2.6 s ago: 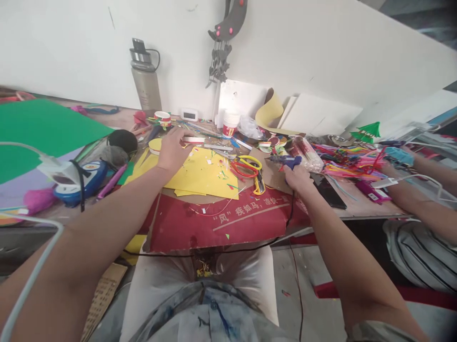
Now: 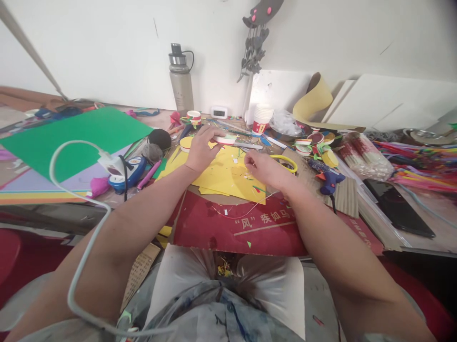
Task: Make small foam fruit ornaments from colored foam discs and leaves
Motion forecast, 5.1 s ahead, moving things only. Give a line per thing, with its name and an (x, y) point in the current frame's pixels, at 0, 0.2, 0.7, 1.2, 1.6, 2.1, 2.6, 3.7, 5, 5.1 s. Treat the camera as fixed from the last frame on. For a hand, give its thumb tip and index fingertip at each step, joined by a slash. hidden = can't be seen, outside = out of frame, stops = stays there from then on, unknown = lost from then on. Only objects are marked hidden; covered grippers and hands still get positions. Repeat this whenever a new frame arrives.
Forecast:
round light green disc ornament: (226, 140) (227, 136) (231, 141) (235, 145) (235, 145) (234, 145) (234, 146) (239, 155) (239, 156) (237, 153)
small yellow strip: hidden hidden hidden (247, 151) (247, 149) (245, 148) (243, 151) (258, 157) (258, 158) (256, 154)
left hand: (217, 143)/(224, 137) (216, 140)/(223, 138) (223, 143)/(229, 144) (225, 146)/(232, 147) (226, 146)/(233, 147) (226, 147)/(233, 147) (227, 148)/(234, 147) (241, 158)/(241, 146) (242, 159)/(241, 148) (241, 155)/(238, 144)
right hand: (250, 166)/(247, 166) (258, 156)/(254, 153) (263, 143)/(258, 140) (252, 154)/(245, 155) (251, 152)/(250, 152) (251, 151)/(248, 155) (248, 156)/(243, 158) (271, 127)/(253, 139) (259, 131)/(257, 139) (257, 133)/(257, 138)

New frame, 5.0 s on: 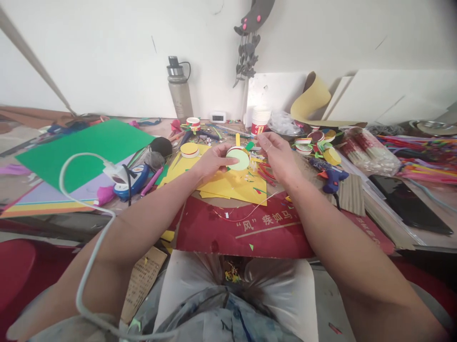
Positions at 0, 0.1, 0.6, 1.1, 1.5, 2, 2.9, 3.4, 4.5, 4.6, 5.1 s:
small yellow strip: (256, 160) (255, 155) (256, 144) stops
left hand: (240, 161)/(239, 151) (239, 158)/(236, 147) (238, 149)/(234, 142) (236, 146)/(233, 144) (233, 139)/(230, 140) (232, 133)/(227, 142) (232, 134)/(225, 144) (235, 138)/(229, 144) (235, 144)/(230, 141) stops
right hand: (256, 133)/(255, 141) (254, 135)/(254, 140) (238, 156)/(246, 143) stops

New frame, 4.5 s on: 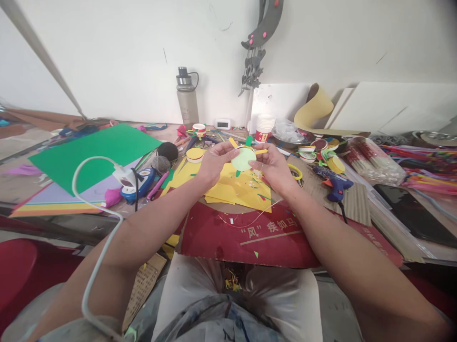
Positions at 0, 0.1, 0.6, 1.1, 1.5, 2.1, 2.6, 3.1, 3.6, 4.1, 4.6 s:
round light green disc ornament: (243, 159) (243, 159) (244, 160) (245, 159) (248, 157) (244, 160) (246, 159) (246, 159) (248, 154) (252, 150) (247, 154)
small yellow strip: (261, 151) (261, 151) (261, 151) (261, 151) (265, 149) (261, 151) (262, 148) (263, 149) (267, 146) (270, 144) (264, 146)
left hand: (241, 150)/(237, 147) (241, 150)/(237, 148) (242, 150)/(239, 148) (244, 152)/(239, 155) (228, 138)/(231, 149) (238, 144)/(235, 154) (238, 146)/(235, 155) (237, 143)/(234, 152) (221, 145)/(219, 141) (225, 153)/(226, 150) (245, 156)/(243, 154)
right hand: (247, 163)/(255, 149) (247, 163)/(255, 149) (246, 163)/(255, 150) (247, 164)/(257, 149) (251, 161)/(260, 147) (249, 164)/(255, 150) (250, 163)/(258, 148) (251, 162)/(258, 148) (251, 159)/(262, 145) (254, 154)/(265, 143) (248, 155)/(260, 143)

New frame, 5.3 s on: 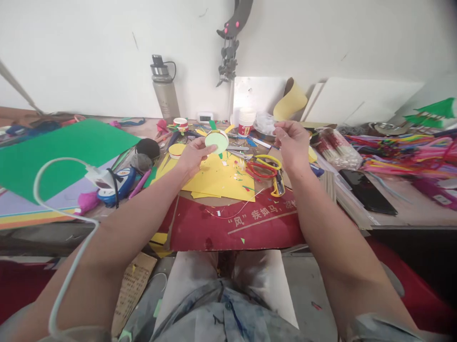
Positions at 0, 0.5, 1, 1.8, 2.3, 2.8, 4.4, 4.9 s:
blue hot glue gun: (316, 172) (305, 168) (294, 157) (264, 128) (259, 133) (258, 135) hidden (312, 171)
round light green disc ornament: (216, 143) (218, 146) (226, 156) (215, 146) (215, 145) (216, 146) (215, 140) (213, 140)
left hand: (219, 149)/(212, 143) (218, 151)/(217, 144) (216, 157)/(223, 153) (205, 151)/(211, 145) (204, 149)/(211, 144) (207, 148)/(211, 144) (210, 143)/(210, 137) (214, 144)/(209, 136)
right hand: (274, 127)/(274, 127) (300, 173)/(316, 169) unknown

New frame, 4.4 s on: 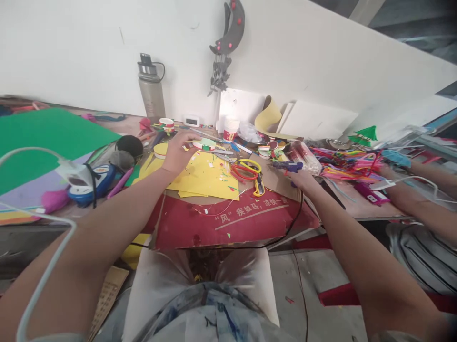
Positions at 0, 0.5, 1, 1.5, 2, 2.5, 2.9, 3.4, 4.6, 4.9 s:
round light green disc ornament: (204, 144) (202, 143) (206, 144) (206, 145) (203, 142) (201, 140) (202, 141) (201, 141) (206, 159) (205, 160)
small yellow strip: hidden hidden hidden hidden (214, 133) (210, 127) (211, 128) (209, 125) (202, 169) (203, 168)
small yellow strip: hidden hidden hidden hidden hidden (220, 180) (218, 179) (217, 177) (222, 155) (220, 154)
left hand: (199, 146)/(200, 141) (203, 147)/(198, 140) (204, 150)/(195, 148) (206, 151)/(194, 149) (204, 149)/(194, 146) (202, 148)/(195, 145) (203, 148)/(195, 146) (204, 147)/(196, 145) (204, 160)/(201, 155) (203, 160)/(199, 154)

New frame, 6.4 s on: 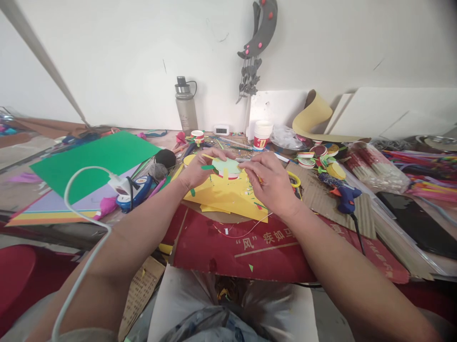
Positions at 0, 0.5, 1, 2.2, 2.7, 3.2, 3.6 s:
blue hot glue gun: (346, 193) (346, 193) (346, 193) (346, 193) (336, 178) (324, 159) (311, 139)
round light green disc ornament: (227, 169) (227, 151) (232, 152) (229, 153) (227, 151) (232, 153) (238, 163)
small yellow strip: (226, 176) (232, 130) (240, 132) (237, 139) (234, 136) hidden hidden
small yellow strip: (241, 168) (248, 154) (252, 156) (245, 160) (241, 156) hidden hidden
left hand: (224, 166)/(222, 163) (229, 159)/(227, 158) (234, 158)/(231, 159) (228, 154)/(221, 156) (223, 152)/(217, 152) (227, 157)/(221, 153) (225, 161)/(228, 160)
right hand: (248, 169)/(236, 169) (244, 167)/(251, 145) (248, 163)/(252, 149) (262, 156)/(262, 162) unknown

